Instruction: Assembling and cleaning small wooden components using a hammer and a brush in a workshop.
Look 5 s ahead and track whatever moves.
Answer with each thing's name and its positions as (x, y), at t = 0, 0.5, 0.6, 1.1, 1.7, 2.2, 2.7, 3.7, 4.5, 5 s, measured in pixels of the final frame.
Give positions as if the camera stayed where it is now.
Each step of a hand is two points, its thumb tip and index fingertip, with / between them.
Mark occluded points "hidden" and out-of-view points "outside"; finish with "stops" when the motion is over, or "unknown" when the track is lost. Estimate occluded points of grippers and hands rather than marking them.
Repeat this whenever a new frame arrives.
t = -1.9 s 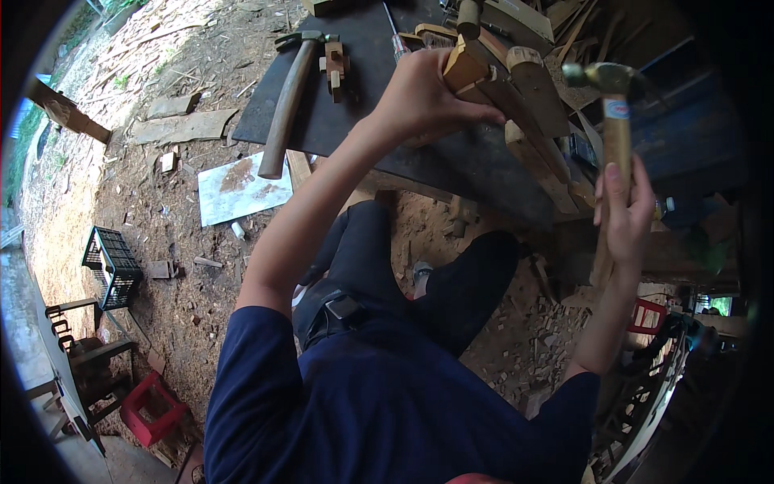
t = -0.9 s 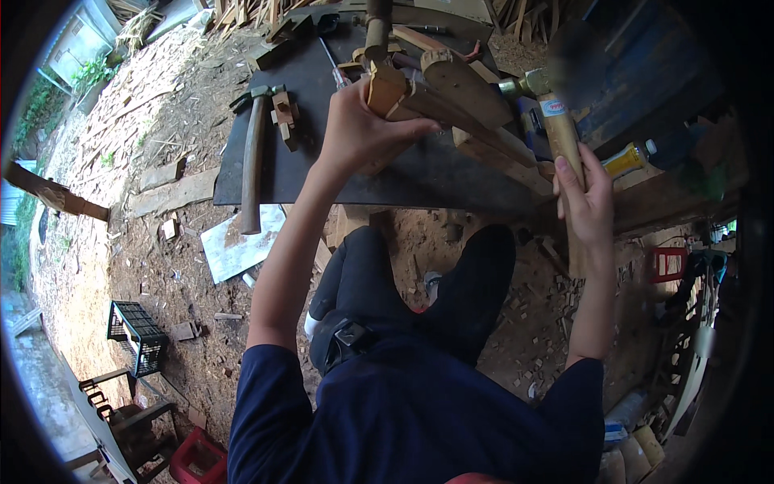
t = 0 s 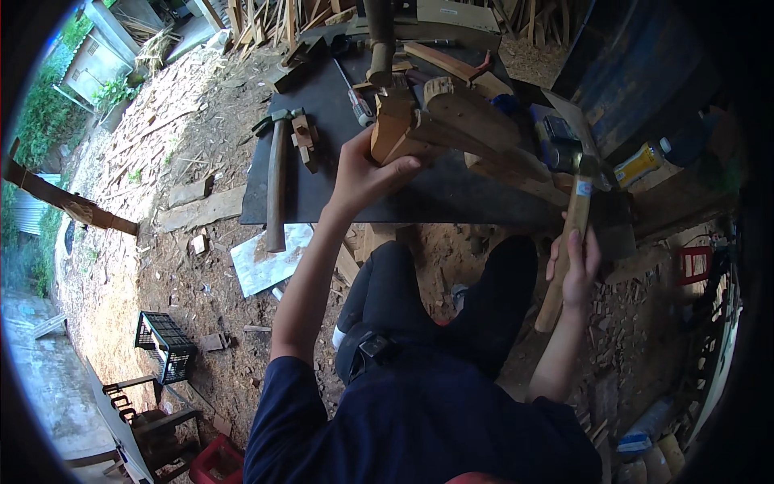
long L-shaped wooden assembly: (466, 139) (481, 150) (486, 145) (436, 171) (412, 175) (408, 175) (415, 197) (327, 194) (243, 69) (283, 52)
claw hammer with labeled light handle: (576, 226) (558, 275) (557, 279) (566, 280) (551, 269) (543, 261) (553, 263) (561, 256) (560, 273) (556, 280)
left hand: (425, 164)/(409, 137) (413, 189)/(415, 167) (418, 190)/(418, 176) (326, 231)/(356, 241) (335, 215)/(358, 235) (335, 224)/(358, 232) (333, 240)/(352, 245) (250, 290)/(268, 271) (218, 103)/(229, 97) (276, 67)/(275, 76)
right hand: (579, 227)/(564, 211) (566, 272)/(555, 257) (565, 276)/(555, 262) (569, 280)/(559, 265) (554, 271)/(547, 261) (543, 263)/(538, 250) (556, 265)/(549, 250) (560, 259)/(553, 235) (564, 276)/(561, 256) (559, 283)/(556, 266)

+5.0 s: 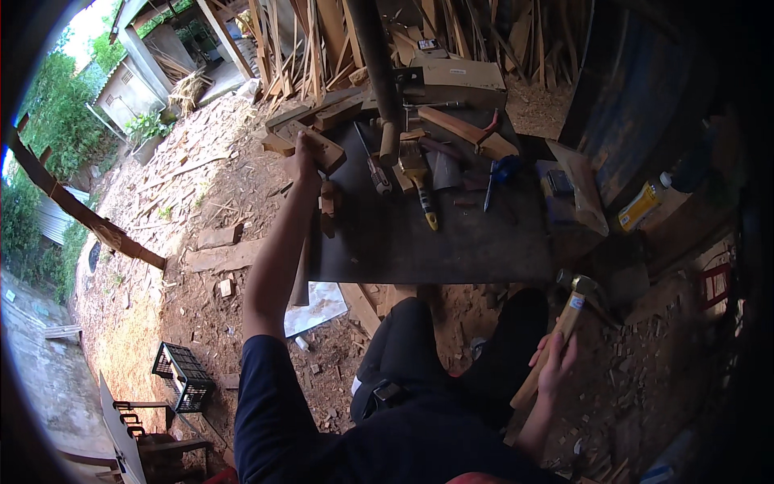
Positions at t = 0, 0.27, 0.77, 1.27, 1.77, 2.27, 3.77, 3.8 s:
long L-shaped wooden assembly: (307, 121) (310, 125) (307, 133) (314, 138) stops
claw hammer with labeled light handle: (561, 330) (551, 326) (527, 263) (513, 241) (513, 240) (512, 241) (521, 240) (521, 240)
small wooden block component: (328, 207) (328, 207) (328, 207) (328, 207) (331, 207) (393, 230) (399, 236) (400, 235)
yellow-handled paintbrush: (417, 178) (417, 178) (417, 178) (417, 178) (417, 178) (417, 178) (457, 234) (460, 235)
left hand: (302, 133)/(301, 140) (307, 138)/(312, 145) (329, 171)/(326, 154) (312, 161)/(315, 156) (333, 236)/(323, 220) (350, 259)/(352, 237) (386, 256)/(373, 245) (386, 256)/(373, 245)
right hand: (563, 333)/(561, 316) (548, 329)/(545, 314) (522, 278)/(534, 256) (515, 256)/(518, 230) (514, 255)/(518, 229) (514, 255)/(519, 228) (474, 267)/(474, 247) (478, 268)/(479, 247)

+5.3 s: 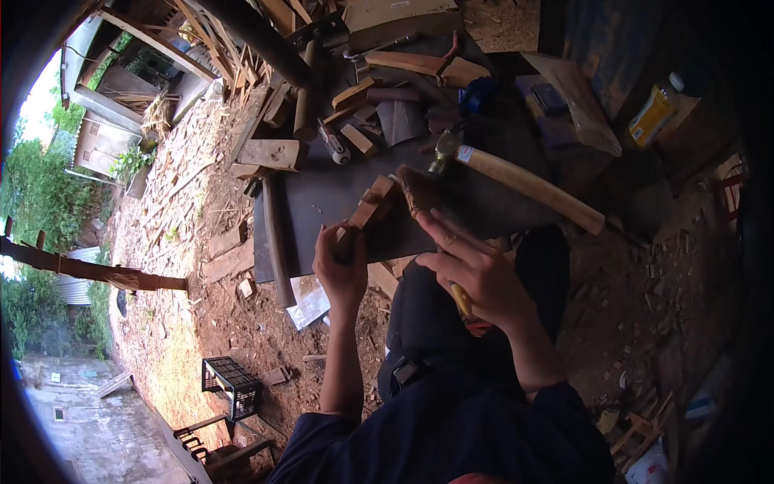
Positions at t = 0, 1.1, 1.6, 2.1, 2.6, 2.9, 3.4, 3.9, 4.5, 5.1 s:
small wooden block component: (369, 207) (368, 204) (371, 205) (378, 206) (370, 221) (378, 214) (385, 202) (382, 191) stops
yellow-handled paintbrush: (435, 236) (395, 260) (410, 249) (436, 218) (404, 255) (420, 254) (391, 293) (384, 257) (367, 258) (367, 256)
left hand: (360, 234)/(347, 226) (359, 234)/(344, 225) (363, 232)/(348, 223) (367, 235)/(355, 228) (386, 236)/(374, 226) (380, 232)/(358, 217) (376, 237)/(346, 209) (386, 229)/(375, 215) (389, 231)/(374, 225) (393, 235)/(376, 218)
right hand: (425, 282)/(423, 269) (411, 279)/(389, 267) (429, 263)/(409, 253) (448, 239)/(427, 222) (417, 247)/(404, 237) (422, 254)/(410, 245) (391, 293)/(372, 281) (438, 120)/(420, 92) (442, 4)/(460, 13) (450, 13)/(456, 20)

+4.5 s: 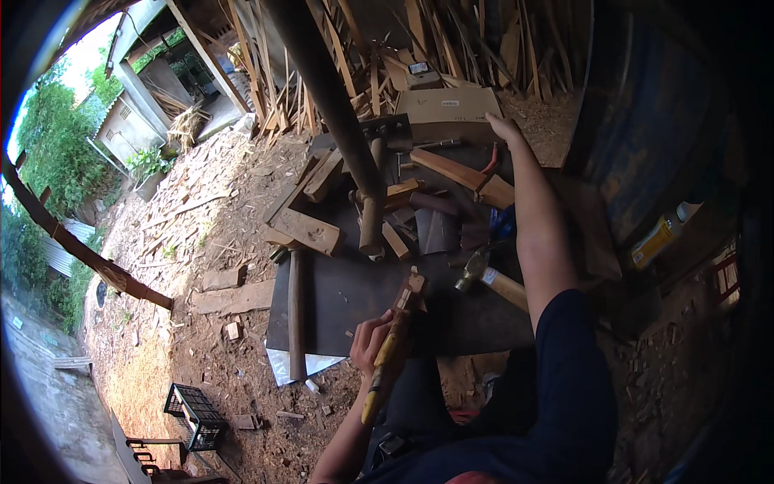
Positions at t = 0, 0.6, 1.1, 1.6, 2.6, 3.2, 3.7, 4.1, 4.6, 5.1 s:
yellow-handled paintbrush: (387, 353) (387, 351) (387, 347) (380, 344) (365, 342) (366, 341) (388, 340) (409, 368) (416, 333) (425, 328)
flat cardboard box: (450, 113) (450, 113) (478, 101) (556, 139) (671, 277) (651, 273) (651, 298) stops
left hand: (408, 330)/(396, 323) (410, 333)/(400, 317) (403, 326)/(397, 314) (397, 322)/(394, 314) (394, 322)/(391, 316) (395, 321)/(391, 314) (402, 324)/(398, 314) (411, 339)/(403, 319) (415, 338)/(370, 297) (414, 336)/(373, 298)
right hand: (486, 109)/(499, 117) (491, 119)/(494, 125) (527, 92)/(523, 101) (607, 176)/(605, 156) (683, 306)/(678, 302) (653, 288)/(654, 291) (625, 326)/(636, 314) (411, 374)/(395, 357) (415, 339)/(401, 331) (422, 331)/(414, 324)

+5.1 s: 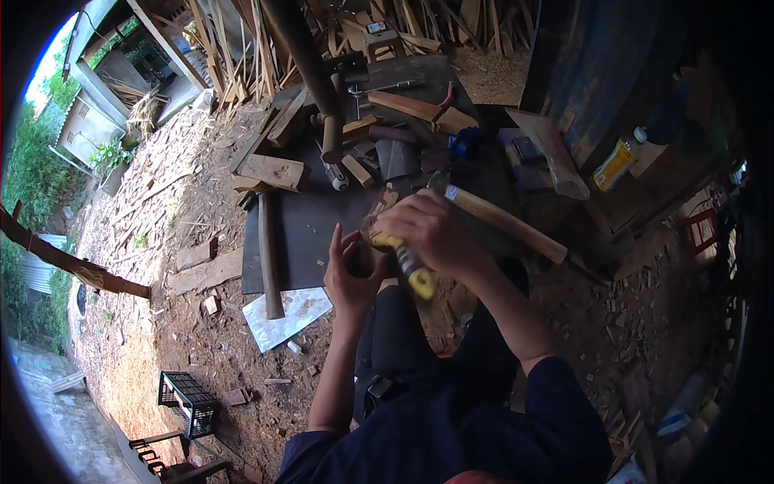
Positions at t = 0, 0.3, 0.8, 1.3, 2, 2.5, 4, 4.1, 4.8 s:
small wooden block component: (379, 212) (376, 214) (374, 216) (373, 217) (387, 205) (374, 223) (397, 220) (404, 195) (311, 242)
yellow-handled paintbrush: (393, 243) (399, 238) (395, 230) (389, 234) (399, 237) (400, 214) (405, 196) (386, 247) (449, 207)
left hand: (384, 260)/(340, 224) (382, 259)/(341, 223) (382, 255)/(338, 223) (382, 257)/(343, 223) (394, 249)/(384, 229) (384, 237)/(348, 203) (405, 246)/(361, 210) (402, 245)/(361, 211) (287, 278)/(261, 265)
right hand: (390, 246)/(382, 240) (392, 245)/(381, 238) (394, 235)/(385, 229) (386, 242)/(377, 241) (417, 222)/(403, 213) (411, 223)/(396, 210) (407, 215)/(404, 204) (401, 229)/(395, 221) (440, 207)/(433, 176)

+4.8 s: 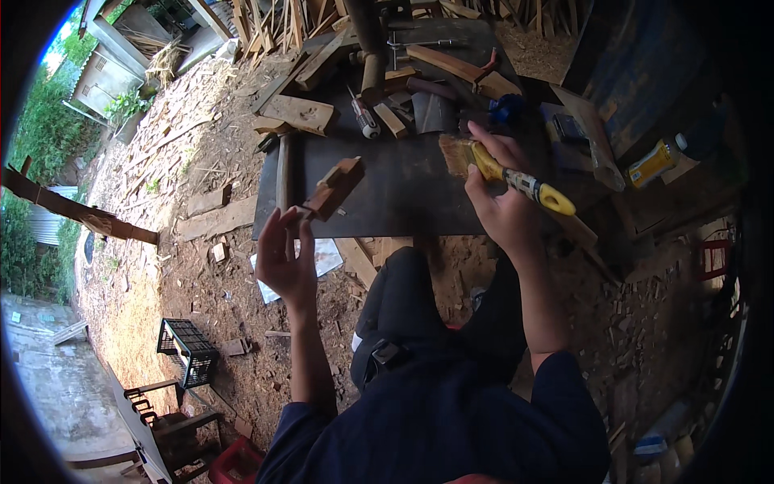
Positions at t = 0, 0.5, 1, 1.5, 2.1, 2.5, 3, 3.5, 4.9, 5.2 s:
small wooden block component: (334, 189) (276, 200) (240, 217) (238, 227) (218, 253) (193, 265) (174, 262) (142, 296) (124, 310) (141, 310)
yellow-handled paintbrush: (492, 168) (375, 209) (377, 232) (352, 208) (336, 194) (332, 202) (310, 243) (315, 242) (297, 206) (293, 205)
left hand: (304, 225)/(276, 209) (247, 251)/(243, 242) (229, 268)/(234, 258) (223, 278)/(231, 267) (199, 305)/(204, 295) (188, 321)/(190, 297) (182, 335)/(175, 295) (166, 352)/(160, 314) (155, 367)/(145, 331) (164, 376)/(158, 329)
right hand: (482, 167)/(480, 132) (396, 209)/(380, 189) (397, 231)/(391, 214) (368, 202)/(362, 197) (339, 202)/(324, 201) (355, 192)/(337, 184) (335, 227)/(316, 211) (342, 232)/(324, 222) (301, 189)/(293, 188) (300, 205)/(291, 207)

